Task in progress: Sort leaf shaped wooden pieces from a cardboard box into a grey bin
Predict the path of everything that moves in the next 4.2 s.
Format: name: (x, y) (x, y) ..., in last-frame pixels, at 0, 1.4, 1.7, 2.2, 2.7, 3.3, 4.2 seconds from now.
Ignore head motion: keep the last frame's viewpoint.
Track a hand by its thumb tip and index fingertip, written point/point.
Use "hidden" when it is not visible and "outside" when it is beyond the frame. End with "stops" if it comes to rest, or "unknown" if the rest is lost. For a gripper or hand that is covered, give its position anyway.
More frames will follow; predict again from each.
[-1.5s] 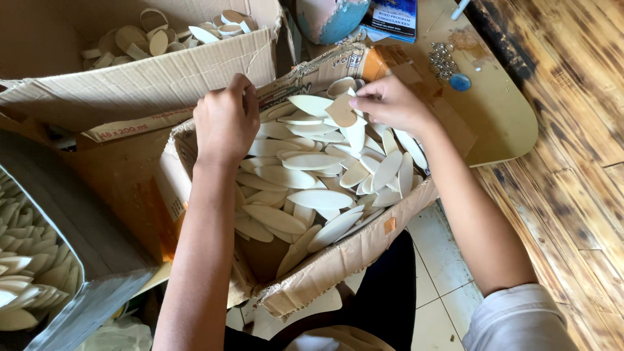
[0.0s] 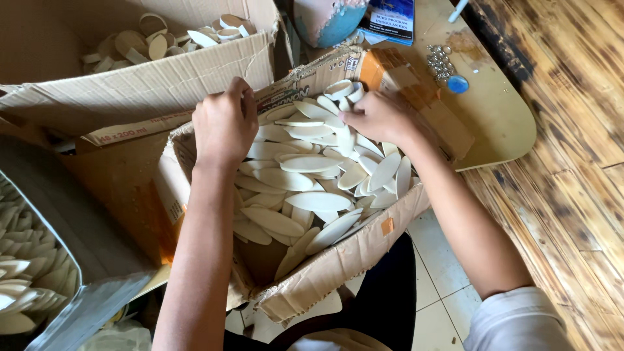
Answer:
leaf-shaped wooden piece: (310, 130) (310, 130) (308, 131) (312, 104) (330, 104) (302, 135) (266, 145)
left hand: (244, 95)/(243, 99) (243, 94)/(242, 99) (244, 95)/(243, 98) (243, 94)/(243, 98) (242, 94)/(242, 98) (232, 82)/(233, 86) (205, 102)/(205, 105)
right hand: (345, 118)/(366, 134) (334, 126)/(336, 122) (328, 128)/(333, 121) (336, 99)/(331, 96) (350, 92)/(348, 88) (306, 120)/(307, 121) (280, 145)/(279, 131)

